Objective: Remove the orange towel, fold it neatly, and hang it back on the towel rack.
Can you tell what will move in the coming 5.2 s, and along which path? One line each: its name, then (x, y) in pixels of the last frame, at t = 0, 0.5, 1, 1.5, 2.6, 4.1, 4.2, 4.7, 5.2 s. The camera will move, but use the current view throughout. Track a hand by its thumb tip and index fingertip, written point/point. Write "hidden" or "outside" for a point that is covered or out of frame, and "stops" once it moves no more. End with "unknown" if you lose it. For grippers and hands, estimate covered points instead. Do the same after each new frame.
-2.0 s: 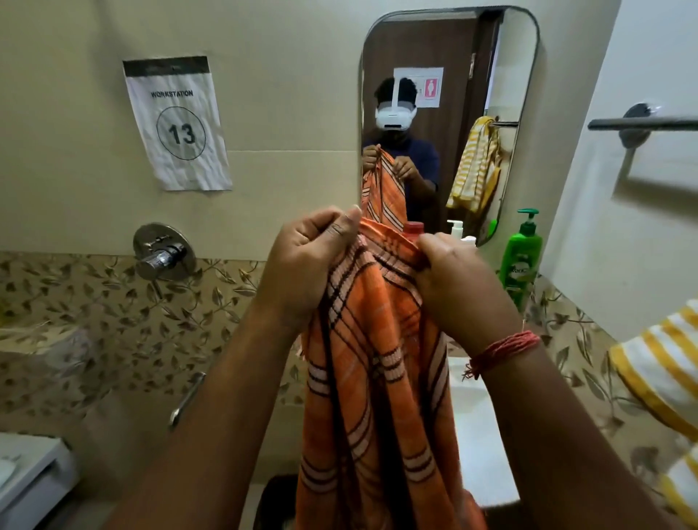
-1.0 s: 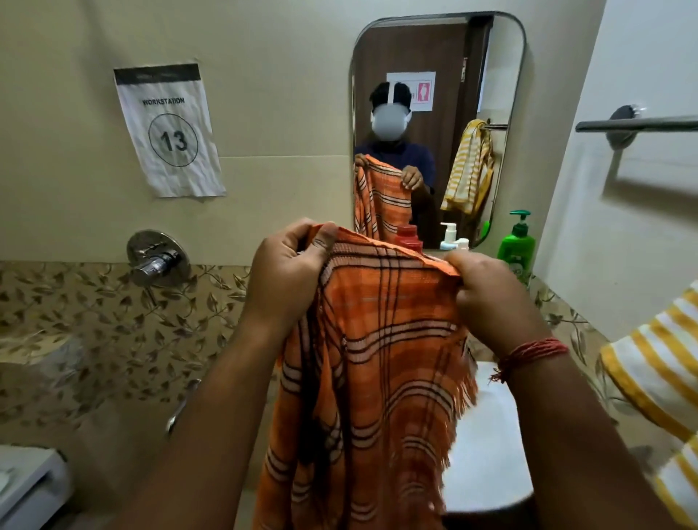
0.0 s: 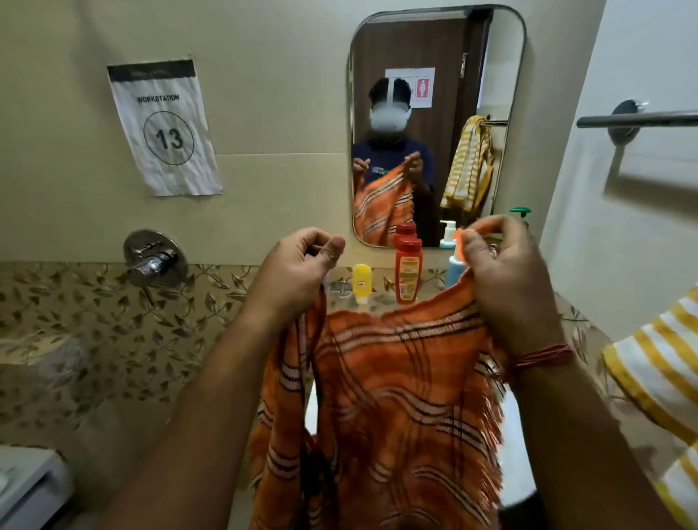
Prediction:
orange plaid towel: (387, 415) (389, 399) (416, 365) (421, 400) (383, 435) (382, 394) (384, 394) (391, 393) (389, 398)
left hand: (343, 235)/(343, 252) (389, 260)/(375, 261) (332, 242)/(332, 248) (404, 295)/(376, 221) (329, 236)/(335, 251) (367, 270)/(372, 250) (369, 270)/(375, 254) (354, 257)/(382, 256) (375, 251)/(391, 255)
right hand: (470, 226)/(466, 227) (384, 255)/(377, 271) (429, 224)/(422, 241) (412, 243)/(411, 266) (437, 228)/(430, 246) (384, 254)/(378, 253) (386, 254)/(381, 255) (400, 244)/(397, 243) (387, 244)/(386, 244)

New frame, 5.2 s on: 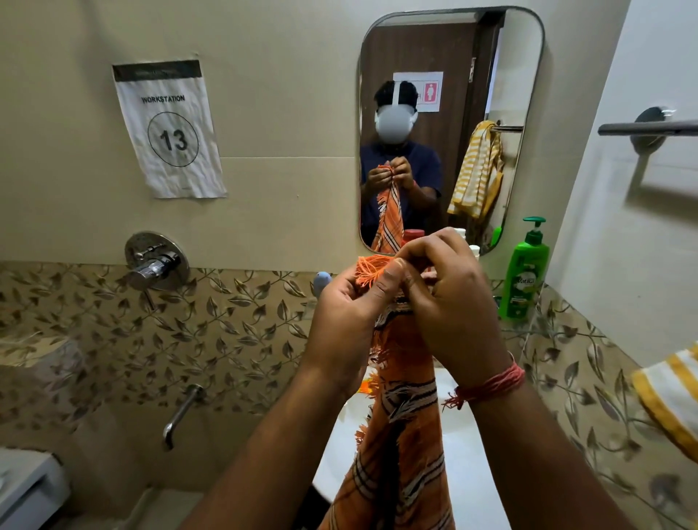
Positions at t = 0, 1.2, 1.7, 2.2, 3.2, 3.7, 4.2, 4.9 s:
orange plaid towel: (401, 426) (350, 417) (345, 423) (358, 438) (372, 466) (369, 452) (351, 417) (358, 381)
left hand: (389, 265)/(404, 269) (374, 253)/(381, 254) (355, 244)/(361, 251) (367, 255)/(372, 263) (369, 280)/(375, 286) (381, 269)/(388, 275) (347, 227)/(355, 229) (300, 183)/(312, 179)
right hand: (401, 257)/(400, 258) (362, 311)/(365, 314) (358, 317)/(361, 312) (367, 311)/(377, 307) (392, 329)/(384, 308) (375, 329)/(380, 341) (354, 365)/(358, 385) (383, 313)/(377, 327)

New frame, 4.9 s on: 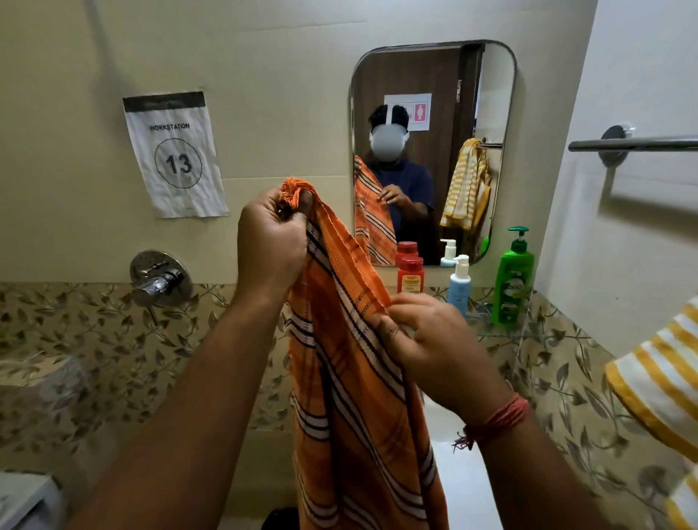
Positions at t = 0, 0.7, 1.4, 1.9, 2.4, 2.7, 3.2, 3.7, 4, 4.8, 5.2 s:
orange plaid towel: (354, 377) (324, 372) (323, 385) (304, 380) (308, 372) (316, 372) (369, 392) (381, 409) (367, 413) (349, 399) (350, 408)
left hand: (298, 201)/(309, 197) (317, 180)/(326, 183) (287, 193)/(300, 192) (287, 195)/(301, 189) (299, 176)/(306, 180) (258, 194)/(264, 200) (291, 217)/(292, 221) (398, 291)/(395, 288) (389, 285)/(394, 282) (344, 234)/(353, 231) (350, 236)/(353, 237)
right hand: (375, 314)/(370, 328) (354, 347)/(356, 363) (332, 363)/(324, 359) (326, 374)/(317, 358) (334, 354)/(319, 340) (375, 335)/(368, 330) (402, 297)/(400, 302) (393, 295)/(394, 298) (398, 308)/(396, 317) (365, 326)/(363, 319) (358, 323)/(344, 309)

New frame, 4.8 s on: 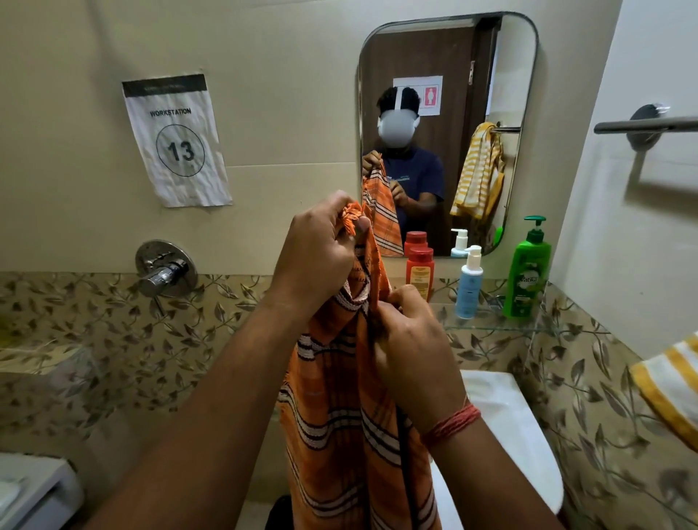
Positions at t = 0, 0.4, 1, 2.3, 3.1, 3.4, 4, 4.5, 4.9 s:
orange plaid towel: (354, 399) (356, 408) (342, 388) (386, 417) (397, 421) (378, 415) (349, 389) (361, 402) (365, 405)
left hand: (350, 225)/(360, 221) (357, 227)/(359, 228) (304, 224)/(316, 211) (392, 308)/(388, 286) (415, 304)/(403, 310) (401, 275)/(396, 282) (304, 249)/(298, 263) (305, 267)/(300, 281) (315, 278)/(313, 286)
right hand: (372, 322)/(370, 315) (365, 318)/(350, 304) (388, 355)/(390, 367) (410, 291)/(406, 308) (417, 307)/(421, 321) (396, 319)/(389, 325) (430, 330)/(433, 337) (462, 304)/(460, 304) (470, 310)/(480, 310)

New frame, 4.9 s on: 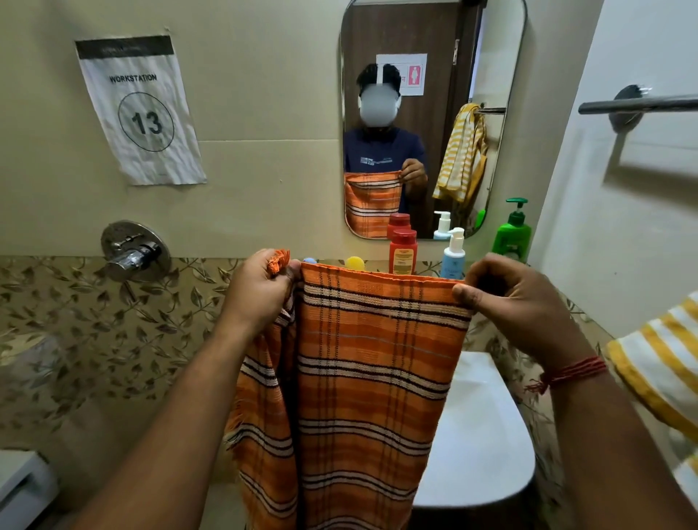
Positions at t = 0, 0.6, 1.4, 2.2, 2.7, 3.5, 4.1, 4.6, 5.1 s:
orange plaid towel: (349, 388) (379, 423) (357, 455) (393, 494) (365, 483) (301, 406) (382, 400) (370, 396) (379, 378)
left hand: (296, 260)/(294, 268) (308, 245)/(335, 269) (362, 327)/(377, 319) (362, 329)/(395, 332) (356, 314)/(379, 330) (216, 235)/(228, 245) (233, 248)/(252, 255) (244, 240)/(265, 250) (232, 222)/(250, 234)
right hand: (456, 290)/(465, 291) (379, 291)/(369, 277) (380, 330)/(379, 322) (375, 332)/(390, 343) (371, 365)/(386, 360) (401, 406)/(404, 407) (498, 291)/(503, 284) (499, 286)/(513, 292) (508, 274)/(512, 262)

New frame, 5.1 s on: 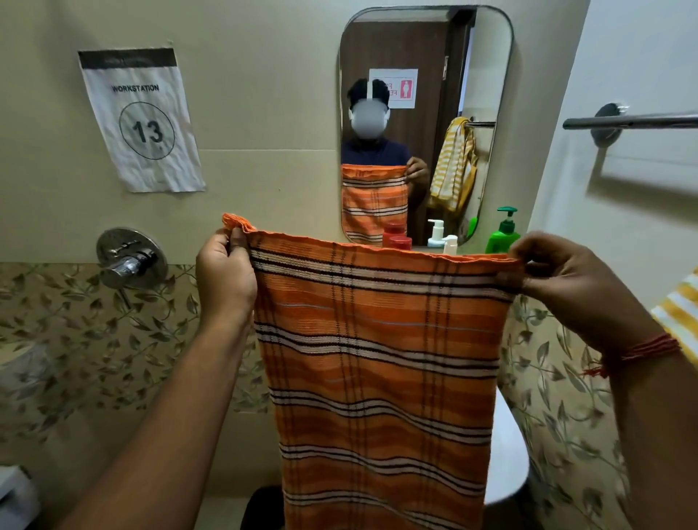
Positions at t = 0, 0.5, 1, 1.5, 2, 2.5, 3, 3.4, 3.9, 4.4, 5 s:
orange plaid towel: (382, 377) (380, 371) (381, 378) (387, 376) (373, 377) (383, 370) (379, 360) (389, 341) (395, 320) (404, 361) (393, 357)
left hand: (238, 228)/(256, 240) (245, 221)/(261, 234) (259, 233)/(272, 246) (343, 226)/(355, 231) (362, 236)/(382, 238) (356, 239)/(371, 236) (330, 224)/(341, 217) (318, 194)/(330, 186) (359, 192)/(371, 196) (378, 267)/(365, 241) (363, 242)/(334, 235)
right hand: (503, 277)/(506, 266) (519, 257)/(522, 254) (526, 257)/(509, 253) (418, 251)/(410, 248) (375, 235)/(386, 233) (376, 244)/(384, 233) (447, 268)/(464, 263) (453, 197)/(455, 176) (428, 275)/(424, 255) (432, 263)/(421, 236) (434, 277)/(445, 242)

